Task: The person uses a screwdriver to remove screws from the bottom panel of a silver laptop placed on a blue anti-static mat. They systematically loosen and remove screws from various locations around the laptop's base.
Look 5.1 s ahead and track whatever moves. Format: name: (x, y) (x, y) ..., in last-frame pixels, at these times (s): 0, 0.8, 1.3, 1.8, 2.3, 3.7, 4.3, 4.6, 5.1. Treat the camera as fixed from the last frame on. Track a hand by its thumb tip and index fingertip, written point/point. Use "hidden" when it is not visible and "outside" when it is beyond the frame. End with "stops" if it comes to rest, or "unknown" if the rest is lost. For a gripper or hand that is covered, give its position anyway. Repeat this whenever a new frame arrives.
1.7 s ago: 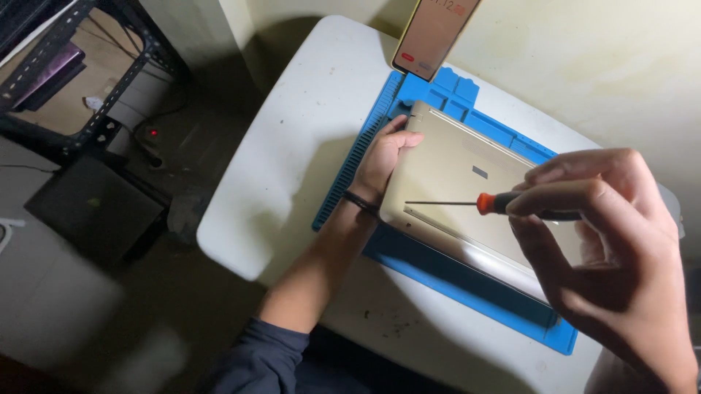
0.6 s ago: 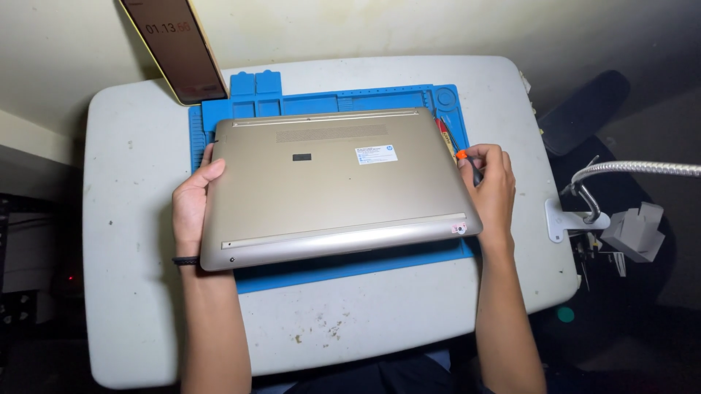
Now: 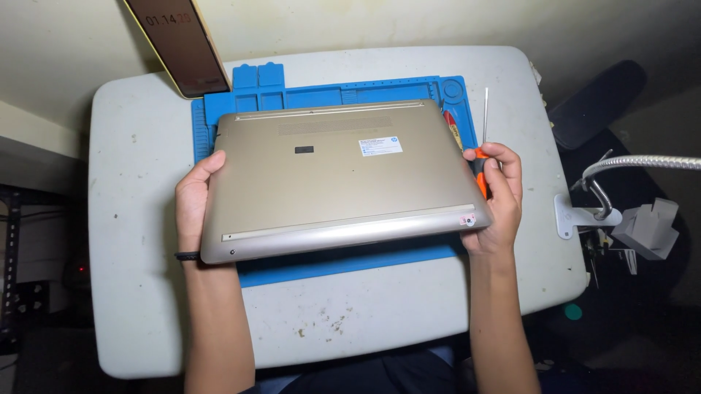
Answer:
silver laptop: (342, 177) (345, 180) (337, 185) (331, 184) (331, 182) (334, 185) (325, 182) stops
orange and black screwdriver: (480, 160) (492, 167) (491, 169) (534, 171) (500, 176) (557, 238) (527, 221) (537, 219) (525, 233)
left hand: (225, 160)/(236, 148) (214, 185)/(231, 146) (401, 207)/(412, 220) (410, 199)/(425, 218) (420, 203)/(427, 216) (430, 208)/(432, 216) (428, 207)/(420, 221) (426, 203)/(424, 216) (432, 206)/(424, 218)
right hand: (492, 162)/(488, 150) (488, 171)/(498, 160) (486, 174)/(498, 164) (514, 187)/(527, 155) (508, 189)/(514, 170) (616, 245)/(658, 225) (575, 235)/(584, 212) (546, 214)/(598, 213) (536, 248)/(571, 247)

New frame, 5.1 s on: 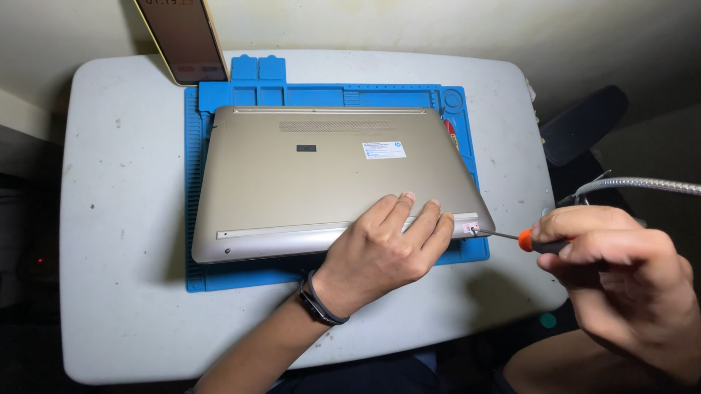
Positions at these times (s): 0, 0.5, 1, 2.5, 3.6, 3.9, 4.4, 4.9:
orange and black screwdriver: (537, 242) (533, 249) (538, 239) (541, 233) (545, 235) (538, 231) (541, 249) (482, 147)
left hand: (444, 211)/(434, 222) (441, 211)/(432, 224) (427, 207)/(425, 229) (438, 210)/(427, 228) (435, 208)/(424, 230) (437, 211)/(432, 224) (435, 211)/(434, 223) (430, 211)/(435, 225)
right hand: (545, 257)/(583, 257) (547, 266)/(555, 257) (554, 244)/(563, 223) (562, 235)/(565, 231) (561, 236)/(596, 218) (559, 237)/(572, 209) (564, 256)/(567, 261) (503, 155)/(510, 158)

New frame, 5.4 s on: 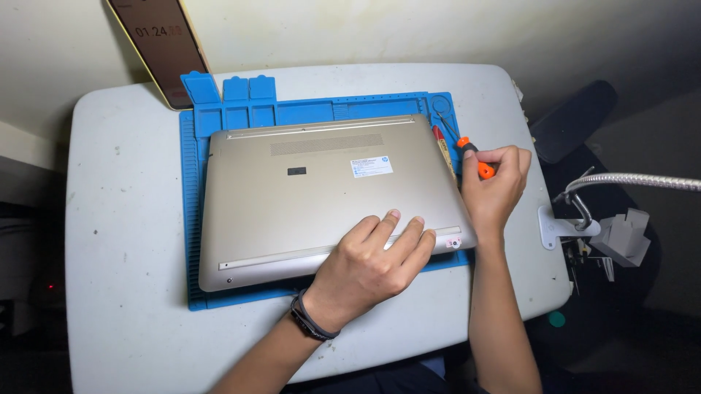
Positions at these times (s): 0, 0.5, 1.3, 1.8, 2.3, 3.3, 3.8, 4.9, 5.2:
silver laptop: (332, 198) (334, 195) (338, 195) (344, 196) (346, 196) (340, 202) (338, 201) (330, 197) (331, 197)
orange and black screwdriver: (466, 147) (459, 152) (494, 102) (494, 102) (494, 102) (494, 102) (494, 102) (494, 102) (484, 136)
left hand: (417, 236)/(428, 236) (419, 241)/(431, 234) (377, 226)/(393, 234) (237, 189)/(219, 173) (227, 178)/(215, 180) (225, 185)/(218, 165) (223, 180)/(217, 162) (219, 182)/(211, 162) (218, 181)/(210, 163)
right hand: (474, 153)/(483, 159) (459, 163)/(460, 158) (455, 179)/(445, 154) (459, 175)/(450, 151) (463, 175)/(454, 149) (460, 181)/(455, 170) (461, 162)/(461, 159) (458, 103)/(460, 103) (468, 106)/(466, 109)

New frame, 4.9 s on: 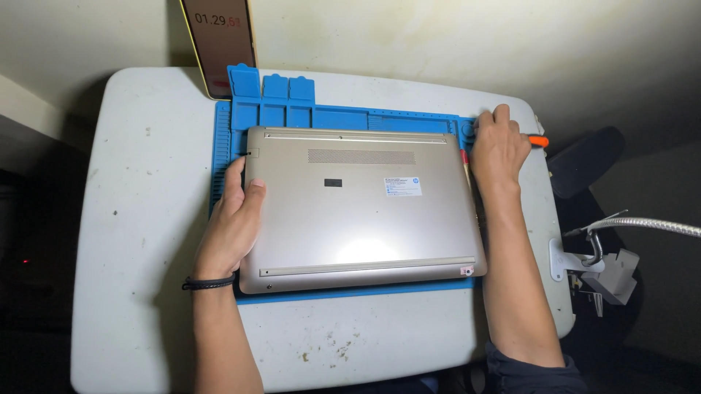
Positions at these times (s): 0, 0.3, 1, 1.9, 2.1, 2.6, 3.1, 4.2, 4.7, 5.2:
orange and black screwdriver: (519, 139) (511, 167) hidden (514, 170) (507, 155) (490, 183) (480, 187) hidden hidden hidden
wooden paintbrush with red tip: (469, 181) (469, 181) (469, 181) (469, 181) (469, 181) (469, 181) (469, 181) (469, 181) (469, 181) (479, 207)
thin black screwdriver with blue cap: hidden hidden hidden (465, 206) (465, 206) (465, 206) (465, 206) (465, 206) (462, 201) (459, 165)
right hand: (481, 131)/(483, 131) (491, 135)/(489, 138) (461, 140)/(466, 139) (463, 142)/(461, 149) (496, 155)/(493, 143) (491, 156)/(491, 159) (471, 158)/(480, 156) (458, 143)/(461, 150) (458, 143)/(459, 150) (465, 147)/(462, 154)

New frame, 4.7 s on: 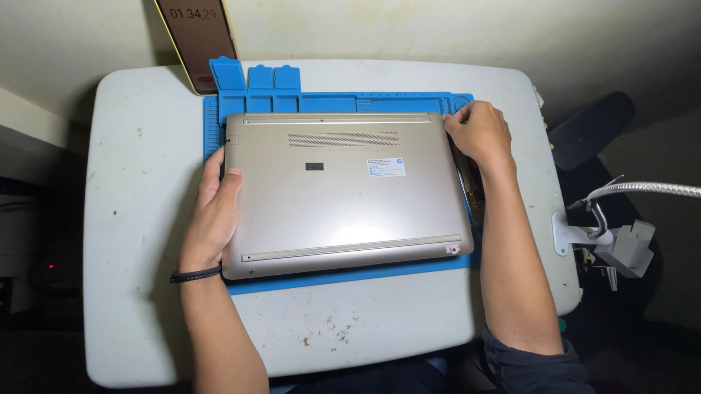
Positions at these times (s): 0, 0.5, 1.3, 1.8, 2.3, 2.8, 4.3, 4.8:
wooden paintbrush with red tip: (466, 181) (471, 182) (481, 178) (481, 178) (486, 179) (493, 182) (458, 186) (455, 189)
thin black screwdriver with blue cap: (460, 181) (455, 144) (478, 144) (477, 140) (486, 139) (497, 152) (439, 149) (429, 149)
left hand: (235, 171)/(228, 144) (236, 169)/(228, 143) (235, 171)/(228, 146) (237, 168)/(226, 144) (236, 169)/(226, 146) (242, 174)/(228, 148) (258, 179)/(236, 166) (264, 173)/(237, 159)
right hand: (454, 121)/(456, 129) (462, 125)/(460, 132) (508, 108)/(496, 106) (499, 109)/(495, 106) (498, 118)/(492, 108) (510, 116)/(492, 113) (450, 112)/(435, 111) (444, 115)/(429, 113)

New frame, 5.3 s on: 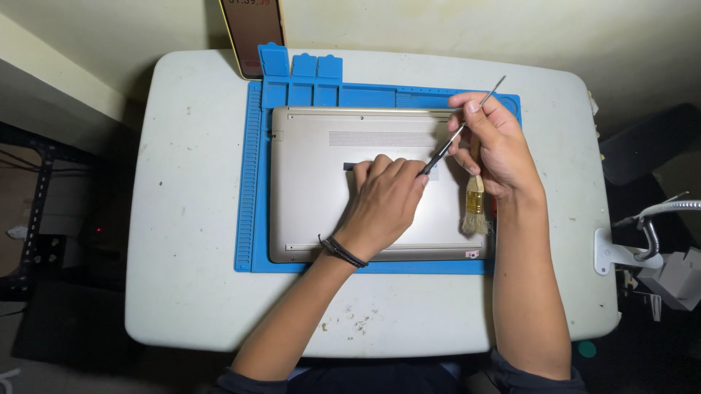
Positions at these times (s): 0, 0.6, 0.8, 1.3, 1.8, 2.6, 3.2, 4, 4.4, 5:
silver laptop: (378, 184) (378, 184) (378, 184) (378, 184) (378, 184) (378, 184) (378, 184) (367, 185) (362, 184) (353, 187)
wooden paintbrush with red tip: (475, 184) (514, 181) (508, 181) stops
thin black screwdriver with blue cap: (460, 129) (429, 136) (432, 148) (433, 153) (433, 151) (417, 166) (521, 148) (502, 134) (501, 135) (364, 230)
left hand: (426, 181)/(424, 174) (385, 168)/(391, 173) (386, 171)/(392, 177) (383, 171)/(391, 177) (380, 174)/(388, 179) (367, 173)/(371, 167) (292, 153)/(276, 167) (292, 153)/(279, 155) (278, 146)/(275, 123) (274, 148)/(263, 114)
right hand: (474, 103)/(456, 102) (530, 111)/(515, 110) (510, 119)/(504, 121) (496, 152)/(511, 131) (506, 140)/(521, 103) (406, 155)/(404, 159) (512, 139)/(511, 135) (531, 128)/(507, 127) (533, 130)/(511, 129) (369, 228)/(388, 211)

